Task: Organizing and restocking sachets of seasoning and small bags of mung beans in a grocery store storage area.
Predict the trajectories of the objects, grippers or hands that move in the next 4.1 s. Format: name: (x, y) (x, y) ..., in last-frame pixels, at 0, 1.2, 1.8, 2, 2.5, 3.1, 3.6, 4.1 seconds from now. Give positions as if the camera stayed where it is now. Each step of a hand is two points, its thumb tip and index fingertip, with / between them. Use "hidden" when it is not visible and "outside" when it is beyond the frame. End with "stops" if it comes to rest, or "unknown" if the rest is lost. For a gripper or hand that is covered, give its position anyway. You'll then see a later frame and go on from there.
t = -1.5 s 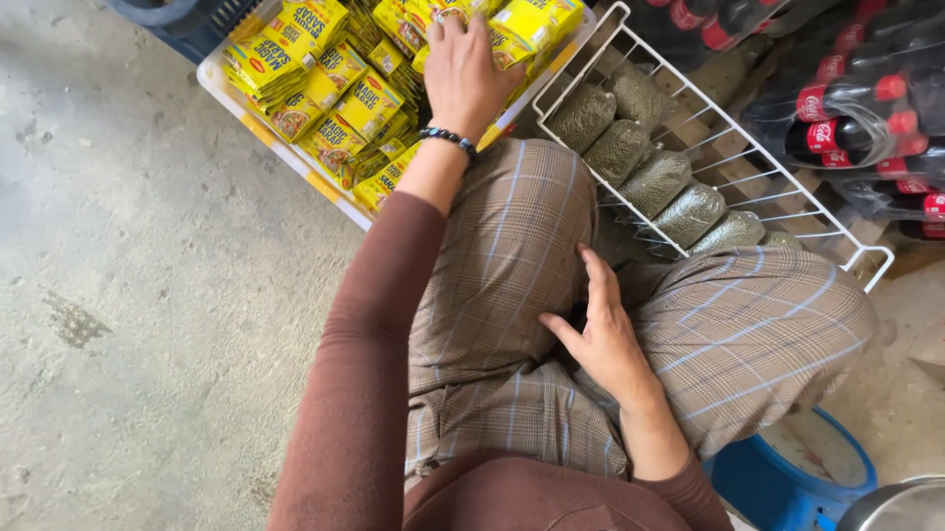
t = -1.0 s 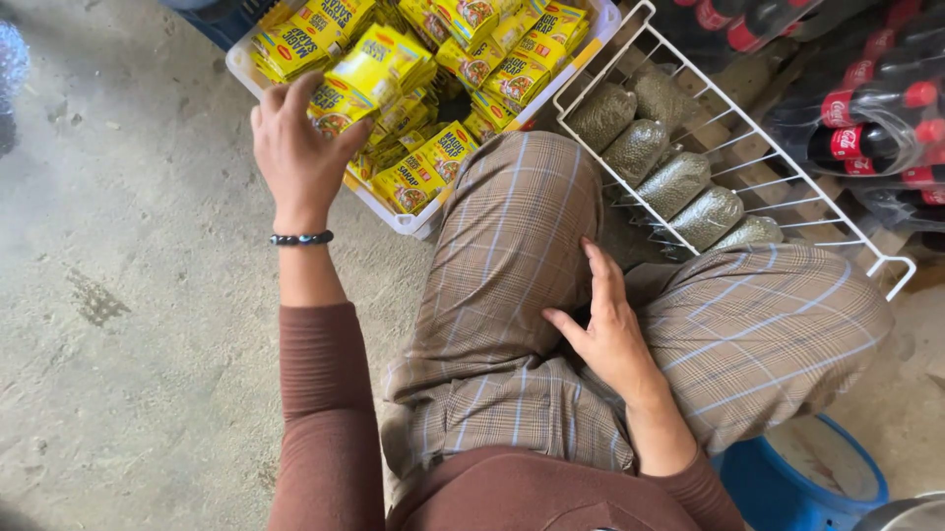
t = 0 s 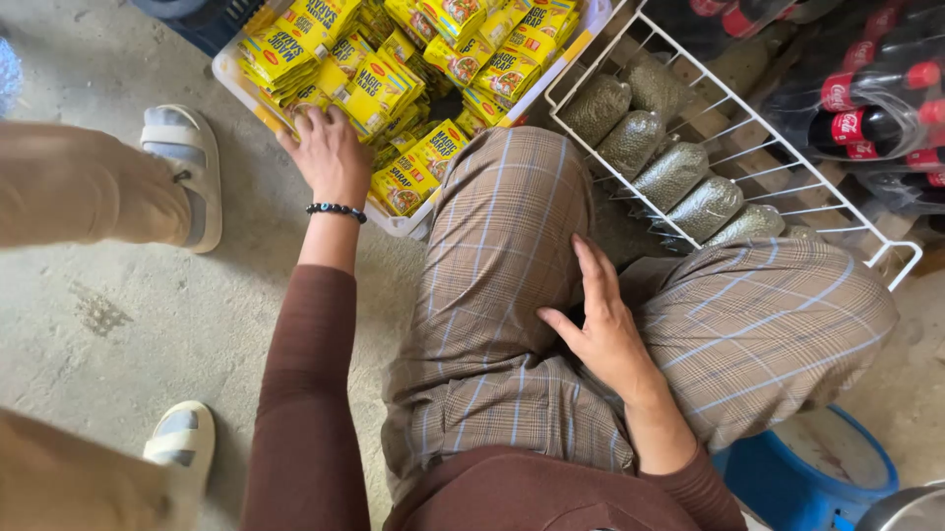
yellow seasoning sachet bundle: (477, 41) (387, 83) (413, 134) (416, 122) stops
yellow seasoning sachet bundle: hidden (496, 27) (496, 27) (496, 27) (487, 2) (423, 84) (449, 151) (466, 146)
left hand: (354, 136)/(331, 113) (387, 142)/(364, 76) (404, 174)/(398, 144) (436, 145)/(416, 99) (467, 41)/(481, 2) (365, 132)/(355, 102) (400, 161)/(402, 156) (443, 165)/(429, 136)
right hand: (541, 314)/(579, 238) (546, 318)/(589, 245) (551, 315)/(596, 243) (564, 312)/(612, 244) stops

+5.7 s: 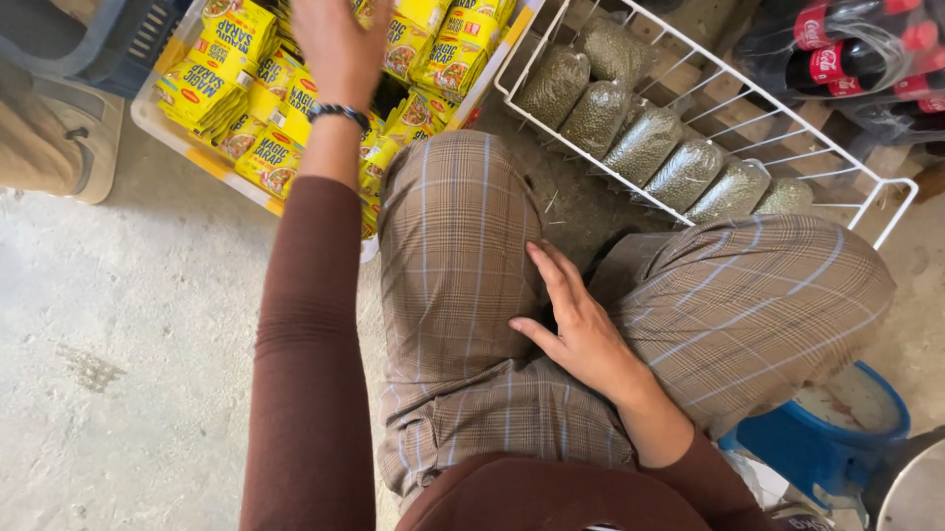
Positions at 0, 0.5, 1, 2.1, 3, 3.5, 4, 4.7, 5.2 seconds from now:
right hand: (512, 325)/(533, 245) (512, 327)/(534, 248) (511, 326)/(534, 246) (507, 323)/(527, 243) (519, 332)/(536, 267) (519, 330)/(537, 258) (528, 339)/(557, 263) (501, 341)/(523, 259) (502, 342)/(522, 259)

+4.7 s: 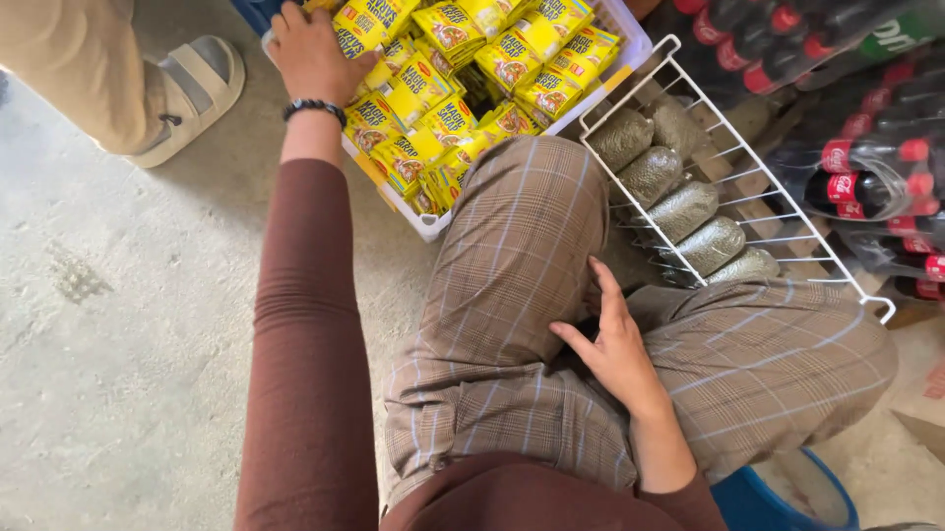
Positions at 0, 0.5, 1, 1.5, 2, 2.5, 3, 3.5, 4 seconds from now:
small bag of mung beans: (808, 310) (808, 310) (808, 310) (808, 310) (808, 310) (808, 310) (808, 310) (808, 310) (812, 353)
left hand: (373, 57)/(322, 9) (380, 31)/outside (398, 71)/(370, 2) (396, 69)/outside (398, 65)/outside (415, 61)/outside (422, 45)/(398, 13) (784, 173)/(825, 120) (767, 247)/(792, 207)
right hand: (555, 327)/(602, 259) (556, 327)/(601, 259) (558, 324)/(603, 257) (558, 321)/(604, 254) (559, 319)/(605, 252) (571, 323)/(621, 259) (583, 332)/(630, 268) (664, 391)/(687, 334) (801, 357)/(847, 371)

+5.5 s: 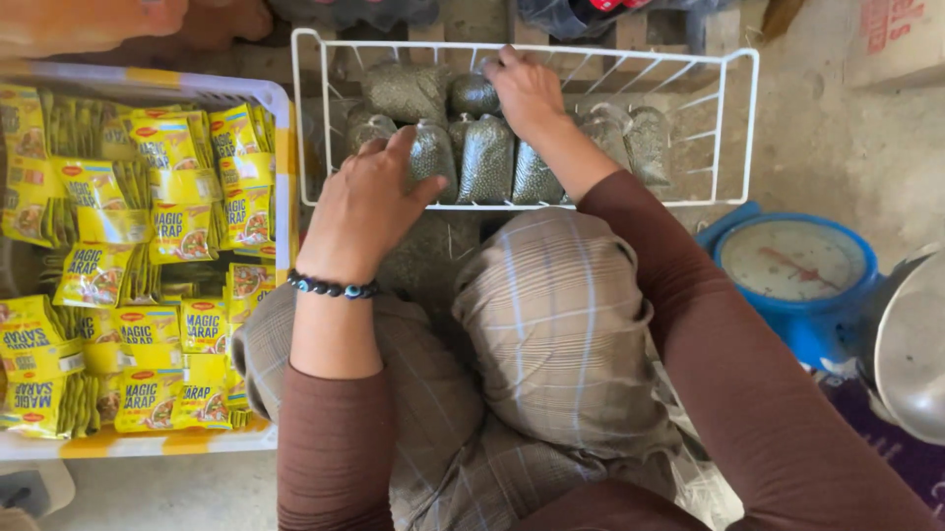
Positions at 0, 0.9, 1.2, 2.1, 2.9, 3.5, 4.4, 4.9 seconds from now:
small bag of mung beans: (478, 94) (531, 77) stops
small bag of mung beans: (647, 145) (701, 116) (682, 65) (602, 81) stops
small bag of mung beans: (605, 137) (605, 137) (605, 137) (600, 141) (641, 120) (672, 100) (641, 87) (651, 83)
left hand: (439, 181)/(407, 127) (480, 179)/(453, 123) (478, 178)/(452, 121) (484, 178)/(457, 120) (478, 183)/(449, 126) (478, 187)/(452, 131) (479, 185)/(455, 127) (478, 183)/(456, 124)
right hand: (512, 87)/(489, 71) (659, 140)/(691, 118) (655, 89)/(674, 55) (616, 122)/(646, 96) (638, 131)/(667, 114) (675, 107)/(700, 97) (673, 114)/(653, 78) (595, 133)/(638, 113)

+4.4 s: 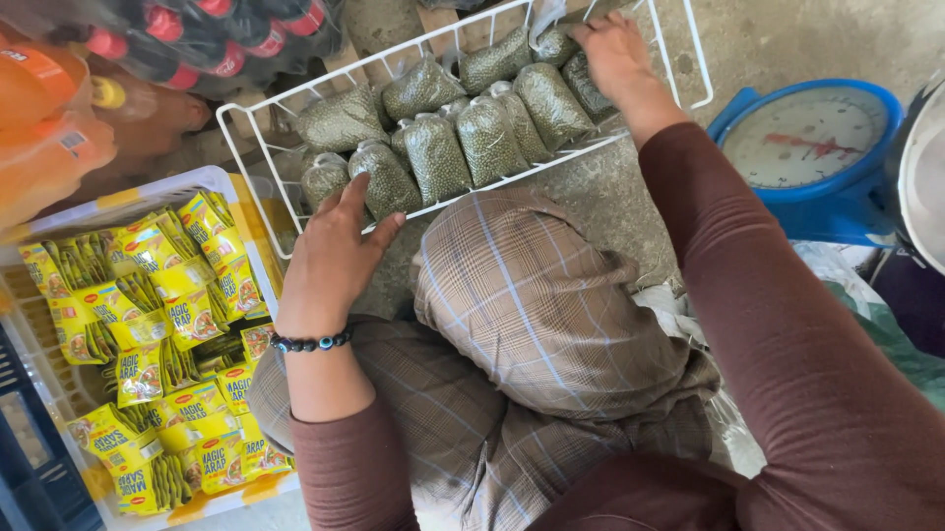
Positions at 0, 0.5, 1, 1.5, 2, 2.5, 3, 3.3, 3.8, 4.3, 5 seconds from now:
small bag of mung beans: (552, 105) (540, 94) (556, 72) (573, 32) (564, 40) stops
small bag of mung beans: (487, 140) (487, 140) (487, 140) (487, 140) (487, 140) (479, 138) (486, 141) (494, 141) (535, 100) (584, 95) (593, 87)
right hand: (602, 54)/(567, 28) (526, 109)/(565, 70) (559, 69)/(572, 56) (600, 26)/(580, 34) (583, 31)/(594, 37) (472, 128)/(487, 82) (482, 140)/(492, 109) (489, 145)/(499, 93) (537, 98)/(555, 60) (572, 85)/(570, 47) (486, 157)/(490, 81)

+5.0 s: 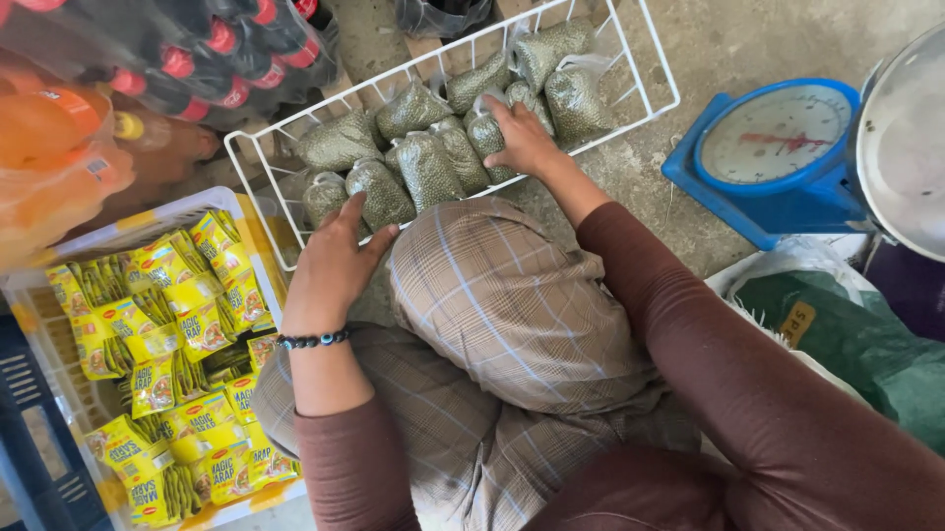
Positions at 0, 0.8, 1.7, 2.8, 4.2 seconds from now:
small bag of mung beans: (579, 100) (579, 100) (567, 72) (548, 43) (548, 43)
small bag of mung beans: (492, 140) (498, 110) (525, 115) (525, 115) hidden
small bag of mung beans: (428, 170) (428, 170) (428, 170) (418, 172) (512, 124)
right hand: (483, 167)/(484, 94) (494, 133)/(507, 94) (593, 45)/(608, 28) (420, 199)/(425, 137) (505, 119)/(502, 73)

